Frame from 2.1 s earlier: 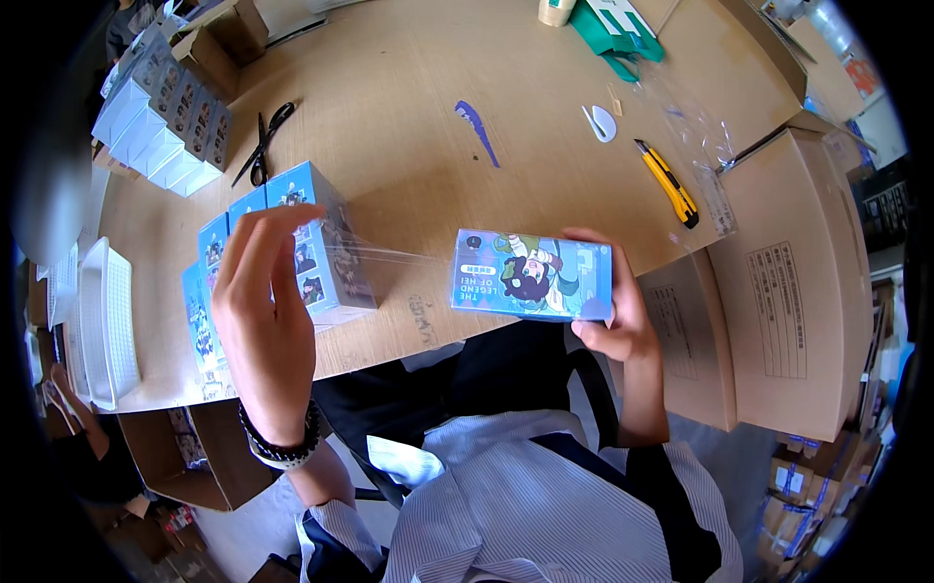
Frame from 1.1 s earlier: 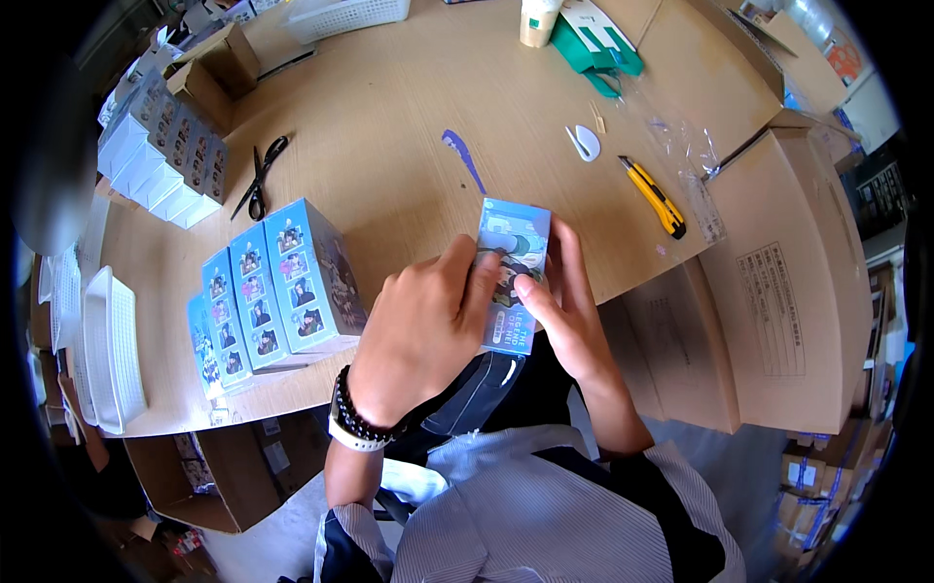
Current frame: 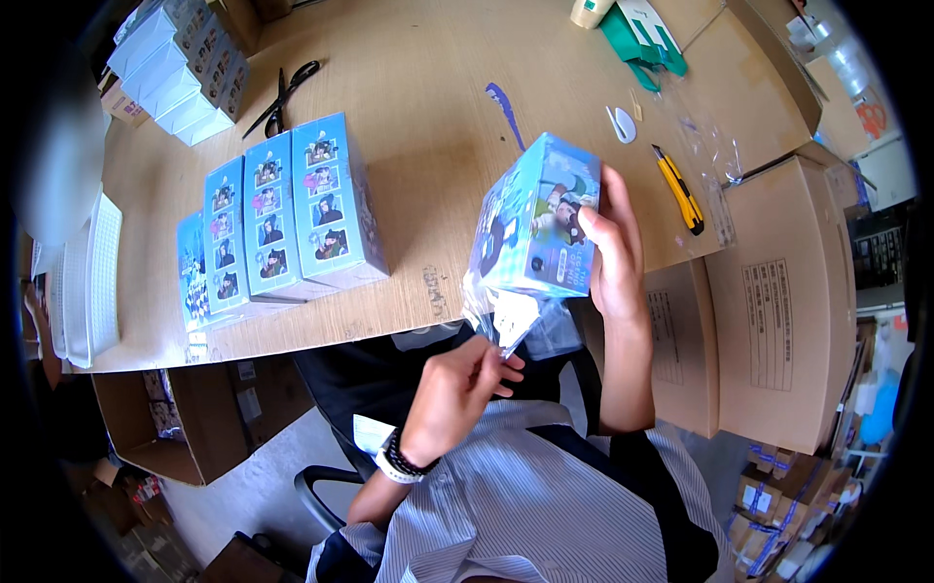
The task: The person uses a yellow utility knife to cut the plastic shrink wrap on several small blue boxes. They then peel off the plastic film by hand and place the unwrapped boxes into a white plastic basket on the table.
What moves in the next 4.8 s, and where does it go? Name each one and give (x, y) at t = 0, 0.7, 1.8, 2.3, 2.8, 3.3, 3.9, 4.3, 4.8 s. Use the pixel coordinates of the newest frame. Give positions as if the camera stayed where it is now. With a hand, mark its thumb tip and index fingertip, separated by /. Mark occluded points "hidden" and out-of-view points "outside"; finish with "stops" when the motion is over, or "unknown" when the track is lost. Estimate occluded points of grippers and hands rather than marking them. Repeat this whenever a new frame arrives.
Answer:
blue illustrated box: (537, 219) (529, 215) (424, 203) (289, 203) (465, 176) (457, 157) (474, 190) (375, 255) (193, 270)
clear plastic wrap: (506, 316) (506, 281) (551, 256) (644, 233) (609, 191) (704, 145) (688, 137) stops
left hand: (496, 354)/(505, 363) (536, 344)/(536, 328) (320, 233)/(279, 195) (178, 253)/(180, 213) (479, 216)/(452, 164) (499, 237)/(452, 146) (494, 322)/(461, 226) (328, 375)/(274, 273) (160, 314)/(173, 301)
right hand: (580, 211)/(573, 160) (520, 283)/(566, 150) (601, 257)/(599, 264) (679, 222)/(692, 197) (618, 200)/(616, 188) (727, 121)/(754, 114) (502, 285)/(518, 207) (522, 306)/(466, 214) (401, 244)/(380, 185)

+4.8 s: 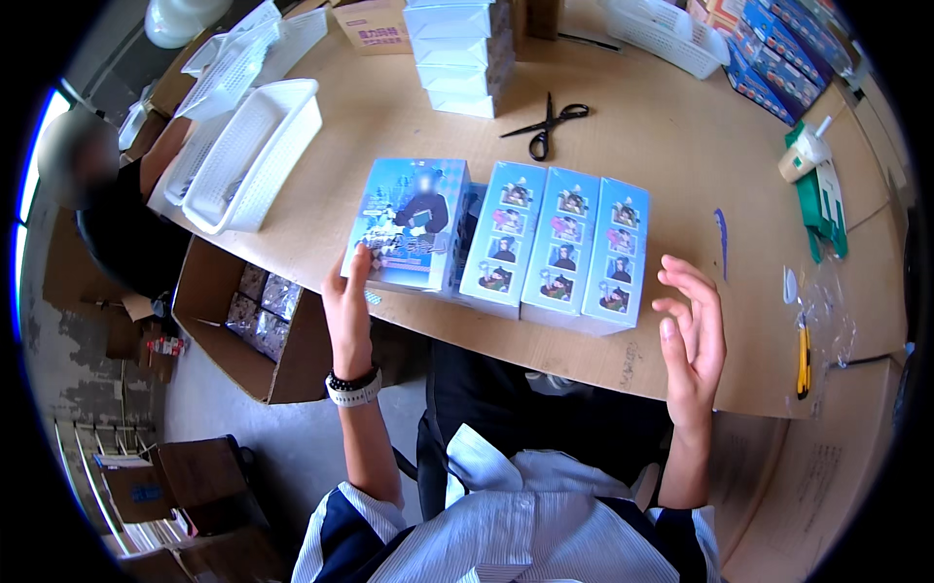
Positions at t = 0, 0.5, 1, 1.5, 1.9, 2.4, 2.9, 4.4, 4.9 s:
blue illustrated box: (410, 224) (425, 221) (485, 220) stops
blue illustrated box: (617, 255) (622, 259) (679, 339) (699, 333) (672, 327) (674, 373) (706, 356) (713, 342) (715, 351)
clear plastic wrap: hidden hidden hidden hidden (691, 370) (617, 285) (629, 319) (669, 345) (652, 340)
left hand: (358, 244)/(368, 237) (357, 246)/(372, 236) (665, 369)/(648, 260) (681, 388)/(696, 360) (666, 389)/(685, 380) (562, 224)/(560, 227) (567, 246)/(585, 228) (669, 397)/(704, 398) (653, 419)/(679, 415)
right hand: (662, 325)/(672, 275) (597, 325)/(632, 256) (639, 399)/(673, 374) (631, 385)/(727, 335) (619, 396)/(701, 339) (640, 431)/(703, 369) (700, 410)/(733, 347) (709, 394)/(747, 328) (711, 379)/(739, 340)

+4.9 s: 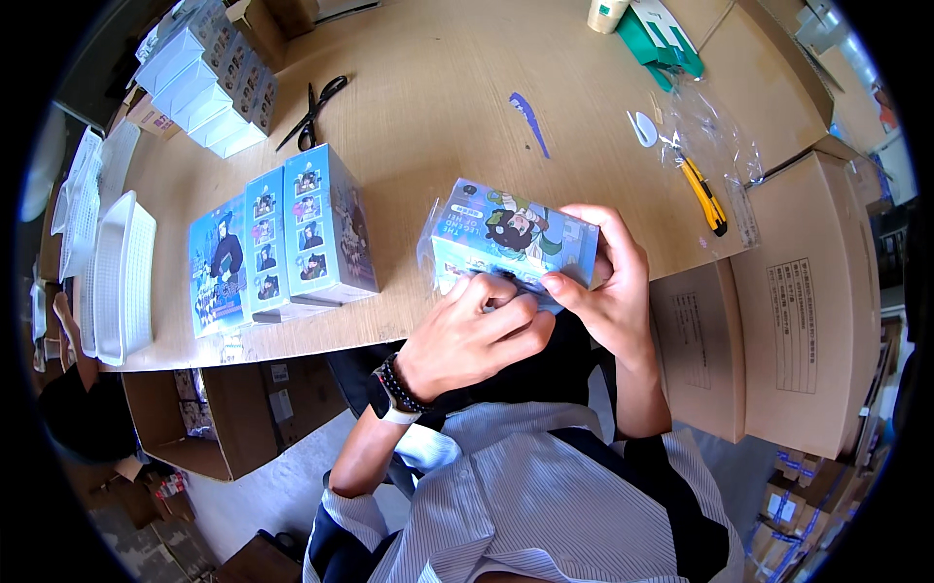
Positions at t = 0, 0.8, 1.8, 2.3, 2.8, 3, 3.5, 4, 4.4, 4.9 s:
blue illustrated box: (514, 245) (554, 286) (596, 214) (638, 291) (534, 234) (578, 208) (640, 186) (227, 235) (206, 264) (200, 259)
clear plastic wrap: (450, 265) (463, 303) (452, 278) (543, 280) (470, 241) (442, 227) (311, 349) (192, 415) (170, 382) (177, 421)
left hand: (516, 340)/(538, 325) (463, 412)/(468, 401) (447, 324)/(462, 282) (507, 331)/(502, 246) (542, 304)/(522, 239) (550, 304)/(517, 230) (388, 343)/(402, 321) (238, 348)/(200, 310) (211, 328)/(194, 310) (278, 431)/(243, 383)
right hand: (536, 275)/(561, 213) (646, 233)/(588, 200) (717, 180)/(661, 164) (703, 184)/(636, 181) (557, 289)/(591, 196) (580, 286)/(584, 207) (716, 209)/(675, 177) (250, 149)/(251, 132) (211, 226)/(229, 186) (277, 437)/(243, 353)

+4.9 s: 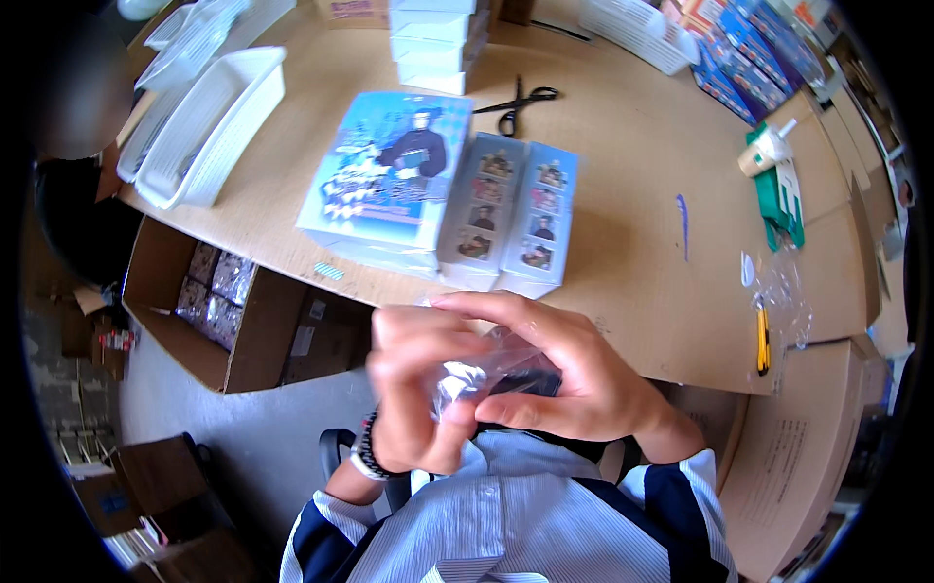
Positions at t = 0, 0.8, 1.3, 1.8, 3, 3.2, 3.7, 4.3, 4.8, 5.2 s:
blue illustrated box: (541, 219) (567, 219) (578, 236) (631, 298) (661, 282) (664, 280) (661, 281) (668, 286) (682, 341) (696, 347)
clear plastic wrap: (489, 372) (788, 283) (804, 297) stops
clear plastic wrap: hidden hidden hidden hidden hidden hidden (627, 316) (621, 297) (588, 278) (601, 304)
left hand: (461, 401)/(445, 334) (510, 293)/(534, 224) (533, 318)/(558, 270) (585, 315)/(582, 234) (615, 345)/(626, 329) (611, 342)/(625, 328) (613, 336)/(625, 320) (612, 279)/(617, 274) (556, 222)/(549, 230) (538, 211)/(548, 206)
right hand: (477, 410)/(453, 301) (807, 305)/(828, 298) (702, 291)/(704, 268) (600, 320)/(613, 256) unknown

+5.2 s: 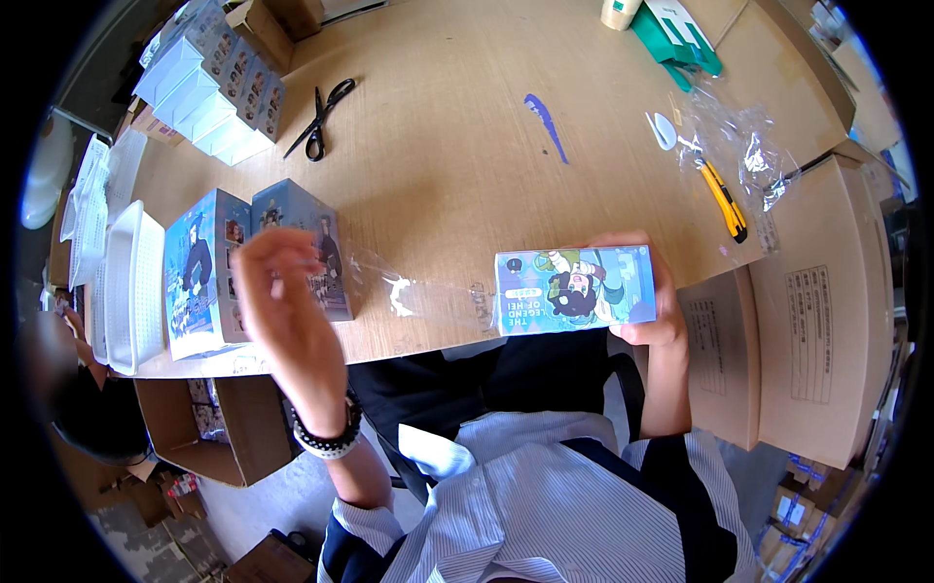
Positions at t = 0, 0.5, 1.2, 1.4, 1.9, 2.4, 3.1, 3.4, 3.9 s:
blue illustrated box: (575, 290) (552, 312) (534, 327) (537, 329) (561, 316) (553, 329) (562, 237) (570, 242) (595, 292)
clear plastic wrap: (423, 294) (533, 292) (534, 277) (540, 273) (509, 294) (502, 282) (488, 240) (462, 213) (512, 310)
left hand: (293, 252)/(298, 241) (538, 338)/(544, 280) (492, 271)/(500, 264) (495, 261)/(503, 261) (500, 327)/(503, 273) (462, 272)/(472, 265) (440, 251)/(466, 256) (386, 233)/(418, 233) (458, 276)/(463, 268)
right hand: (623, 335)/(595, 246) (604, 355)/(572, 265) (595, 371)/(565, 273) (597, 374)/(568, 274) (612, 366)/(593, 270) (612, 366)/(580, 272) (535, 331)/(593, 191) (627, 296)/(634, 193) (660, 230)/(617, 199)

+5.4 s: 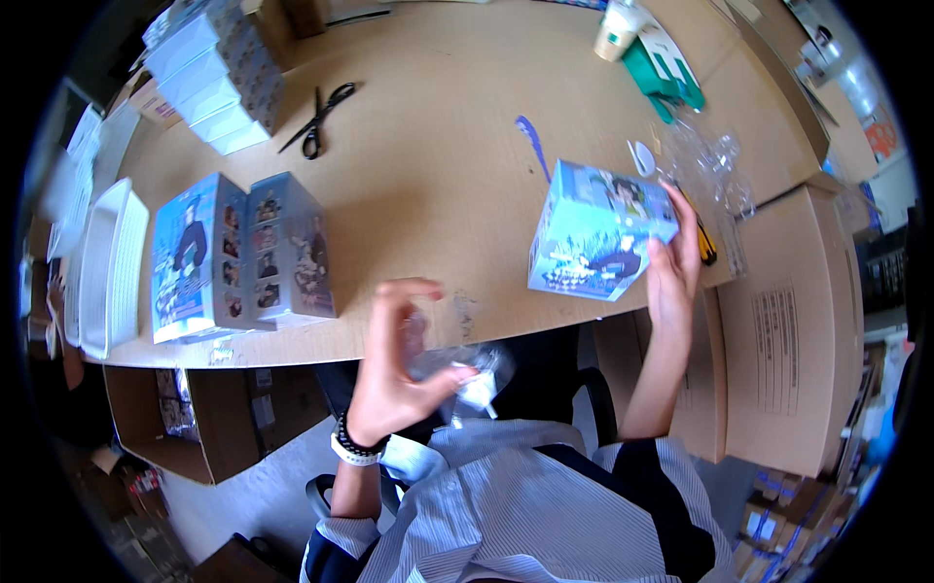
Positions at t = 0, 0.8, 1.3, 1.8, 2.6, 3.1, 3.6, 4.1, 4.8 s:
blue illustrated box: (601, 232) (192, 234) (175, 241) stops
blue illustrated box: (289, 249) (289, 249) (289, 249) (289, 249) (340, 240) (432, 260) (419, 246) (404, 264) (463, 317)
clear plastic wrap: (464, 372) (405, 367) (400, 370) (527, 238) (709, 153) stops
clear plastic wrap: hidden hidden hidden hidden hidden hidden hidden (408, 313) (353, 245)
left hand: (473, 367)/(433, 301) (410, 381)/(417, 338) (397, 373)/(416, 335) (489, 354)/(483, 279) (363, 323)/(371, 263) (454, 364)/(437, 319) (437, 315)/(419, 277) (410, 341)/(394, 325) (311, 243)/(317, 242)
right hand: (644, 240)/(668, 187) (214, 152)/(262, 123) (224, 180)/(266, 157) (549, 246)/(541, 224) (568, 201)/(560, 178) (429, 293)/(451, 223) (431, 332)/(457, 234) (423, 341)/(438, 257) (478, 383)/(497, 306)

